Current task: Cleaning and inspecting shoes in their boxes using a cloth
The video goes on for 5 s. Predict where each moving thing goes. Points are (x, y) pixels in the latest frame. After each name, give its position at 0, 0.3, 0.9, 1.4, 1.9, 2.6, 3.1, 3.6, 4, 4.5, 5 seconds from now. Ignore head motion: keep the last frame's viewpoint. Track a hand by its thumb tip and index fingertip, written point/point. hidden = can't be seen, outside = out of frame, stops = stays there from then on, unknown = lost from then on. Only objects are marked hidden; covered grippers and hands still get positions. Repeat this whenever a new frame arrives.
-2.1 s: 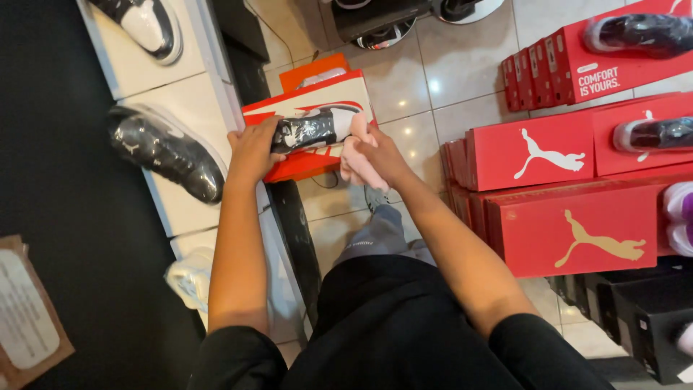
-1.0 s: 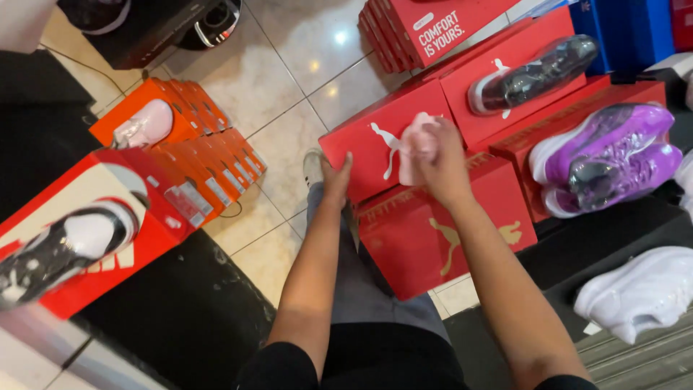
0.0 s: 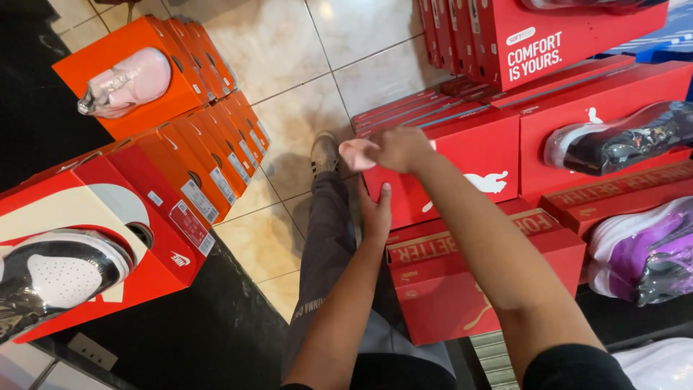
pink cleaning cloth: (358, 154) (487, 105) (490, 120) (523, 121) outside (470, 346) (340, 324) (582, 298) (509, 335) (593, 318) (600, 303)
red shoebox with white Puma logo: (446, 173) (434, 171) (427, 170) (433, 173) outside (462, 385) (478, 370) (489, 364) (489, 355) (477, 342) (472, 321)
left hand: (388, 181)/(364, 170) (378, 178)/(353, 168) (375, 174)/(353, 151) (360, 187)/(335, 154) (376, 347)/(355, 298) (385, 379)/(352, 315) (399, 365)/(349, 302) (395, 363)/(361, 308) (387, 353)/(356, 300) (386, 341)/(354, 290) (383, 350)/(344, 299)
right hand: (375, 148)/(383, 146) (477, 125)/(496, 103) (480, 129)/(505, 106) (512, 132)/(522, 106) outside (449, 369)/(453, 346) (350, 353)/(373, 313) (511, 312)/(525, 285) (482, 361)/(469, 349) (527, 333)/(560, 305) (624, 301)/(604, 281)

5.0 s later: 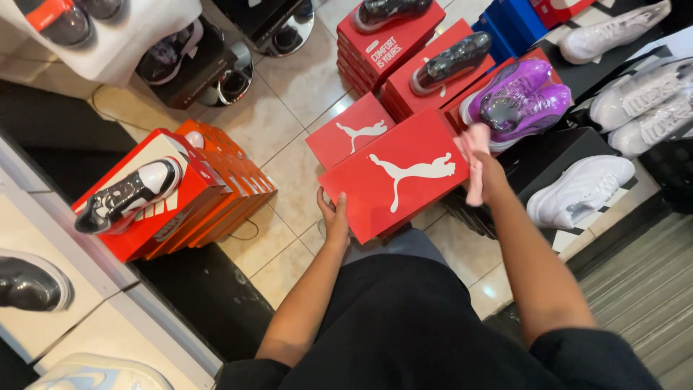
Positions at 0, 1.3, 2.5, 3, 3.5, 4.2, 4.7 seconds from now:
pink cleaning cloth: (474, 160) (347, 221) (354, 215) (509, 243) (536, 228) (497, 250) (522, 243)
red shoebox with white Puma logo: (395, 175) (399, 183) (430, 190) (476, 203) (488, 203) (503, 202) (499, 203)
left hand: (344, 191)/(321, 185) (346, 223)/(338, 214) (352, 231)/(357, 223) (497, 273)/(522, 254) (525, 251)/(541, 234) (479, 275)/(505, 265) (510, 267)/(536, 255)
right hand: (476, 146)/(471, 150) (422, 168)/(444, 128) (490, 157)/(491, 134) (538, 256)/(549, 240) (551, 261)/(552, 246) (565, 263)/(565, 247) (562, 264)/(563, 249)

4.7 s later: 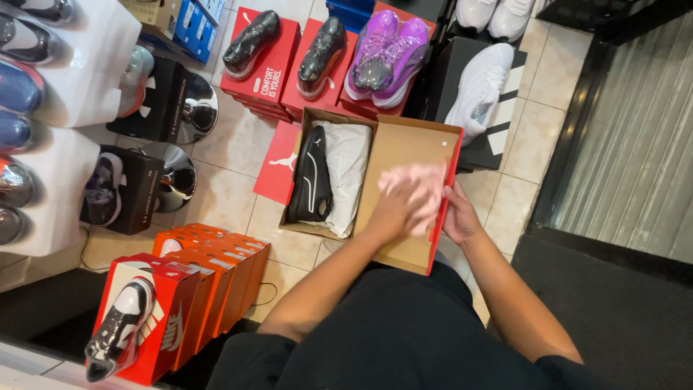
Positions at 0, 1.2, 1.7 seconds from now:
pink cleaning cloth: (415, 193) (363, 291) (376, 385)
red shoebox with white Puma logo: (370, 184) (348, 215) (364, 308)
left hand: (422, 217)/(431, 193) (337, 272)/(335, 270) (358, 372)/(349, 357)
right hand: (448, 187)/(445, 170) (356, 176)/(361, 160) (383, 278)/(365, 247)

